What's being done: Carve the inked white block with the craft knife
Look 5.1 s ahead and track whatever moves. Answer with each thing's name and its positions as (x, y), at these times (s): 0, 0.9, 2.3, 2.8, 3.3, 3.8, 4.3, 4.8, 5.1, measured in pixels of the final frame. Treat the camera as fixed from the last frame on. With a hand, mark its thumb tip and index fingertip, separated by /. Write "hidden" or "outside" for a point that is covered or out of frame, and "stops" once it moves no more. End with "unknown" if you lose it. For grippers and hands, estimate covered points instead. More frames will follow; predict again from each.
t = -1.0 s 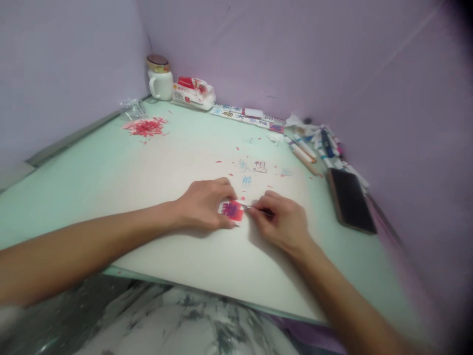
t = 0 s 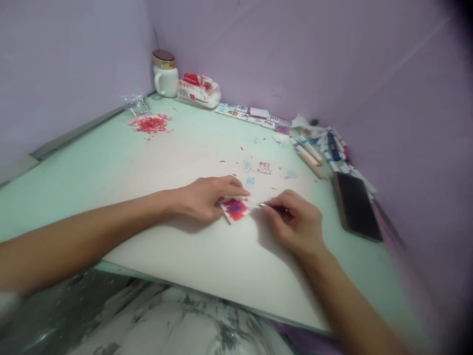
metal craft knife: (278, 209) (269, 219) (266, 219) (269, 220) (278, 213) (279, 208) (277, 211) (270, 215) (268, 212)
left hand: (227, 214)/(248, 199) (232, 222)/(239, 208) (233, 221)/(239, 207) (233, 221)/(238, 207) (238, 222)/(242, 191) (236, 223)/(247, 202) (238, 224)/(245, 203) (237, 224)/(240, 205) (238, 224)/(240, 206)
right hand: (267, 207)/(268, 210) (262, 212)/(262, 215) (262, 214)/(264, 225) (269, 217)/(270, 224) (270, 206)/(272, 219) (275, 205)/(272, 215) (277, 207)/(269, 208) (265, 211)/(259, 212) (262, 208)/(259, 211)

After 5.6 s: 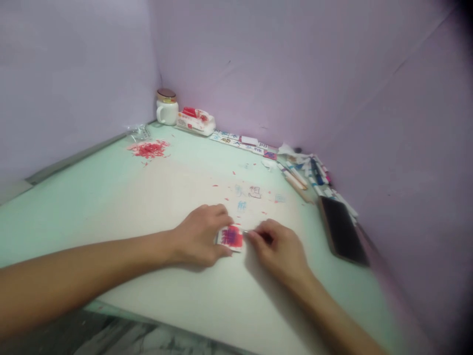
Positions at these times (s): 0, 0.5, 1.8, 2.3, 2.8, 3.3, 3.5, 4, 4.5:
white block with red and purple ink: (231, 237) (231, 237) (231, 236) (231, 236) (231, 237) (228, 240) (230, 237) (232, 236) (242, 220)
metal craft knife: (262, 237) (262, 240) (264, 243) (264, 243) (264, 245) (261, 250) (262, 245) (264, 249) (289, 222)
left hand: (230, 251)/(233, 231) (230, 248)/(229, 233) (230, 247)/(233, 232) (229, 248)/(232, 232) (230, 250)/(232, 234) (229, 250)/(232, 237) (228, 251)/(230, 238) (228, 250)/(231, 237) (228, 224)/(242, 219)
right hand: (251, 232)/(256, 242) (252, 236)/(258, 245) (254, 237)/(259, 246) (253, 238)/(258, 246) (253, 240)/(259, 248) (253, 241)/(261, 251) (252, 241)/(262, 251) (252, 244)/(262, 253) (283, 214)/(287, 227)

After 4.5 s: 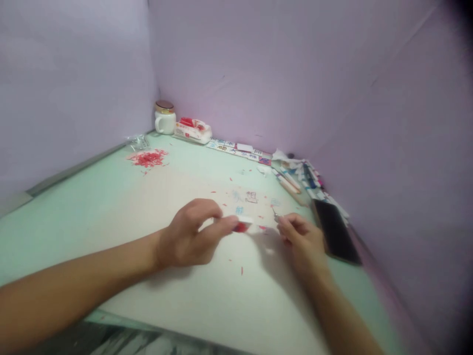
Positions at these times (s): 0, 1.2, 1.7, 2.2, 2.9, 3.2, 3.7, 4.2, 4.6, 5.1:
white block with red and purple ink: (239, 224) (204, 188) (221, 213) (209, 197) (228, 245) (228, 245) (228, 241) stops
metal craft knife: (284, 225) (237, 263) (267, 188) (264, 196) (258, 246) (256, 242) (257, 236) (261, 238) (260, 241) (256, 241)
left hand: (227, 228)/(239, 223) (212, 188)/(208, 187) (220, 224)/(221, 205) (215, 205)/(213, 195) (230, 259)/(231, 239) (231, 257)/(232, 238) (229, 255)/(228, 240) (231, 254)/(227, 237) stops
right hand: (278, 218)/(282, 230) (220, 303)/(226, 253) (248, 199)/(255, 189) (241, 200)/(250, 189) (253, 242)/(253, 245) (254, 238)/(253, 240) (259, 232)/(254, 238) (258, 236)/(254, 237) (255, 237)/(253, 241) (251, 237)/(251, 242)

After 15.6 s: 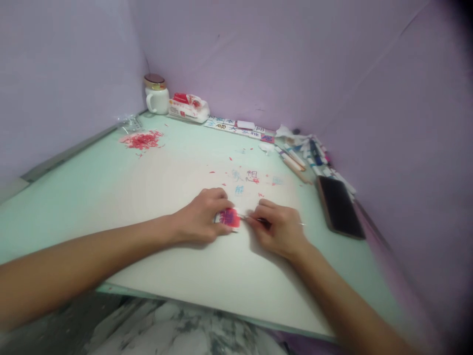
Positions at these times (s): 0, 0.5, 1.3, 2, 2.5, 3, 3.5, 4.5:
white block with red and purple ink: (228, 218) (228, 219) (228, 219) (227, 219) (229, 219) (229, 219) (228, 220) (217, 188)
metal craft knife: (261, 220) (262, 220) (261, 224) (260, 225) (262, 220) (261, 224) (260, 220) (270, 209)
left hand: (231, 228)/(235, 214) (232, 229)/(236, 214) (232, 227)/(234, 214) (232, 228)/(233, 216) (232, 230)/(234, 216) (232, 230)/(233, 216) (231, 230)/(234, 215) (216, 202)/(223, 180)
right hand: (251, 219)/(255, 224) (251, 220)/(256, 226) (251, 223)/(253, 229) (250, 224)/(253, 232) (255, 217)/(257, 224) (250, 220)/(254, 228) (252, 216)/(255, 223) (265, 202)/(265, 214)

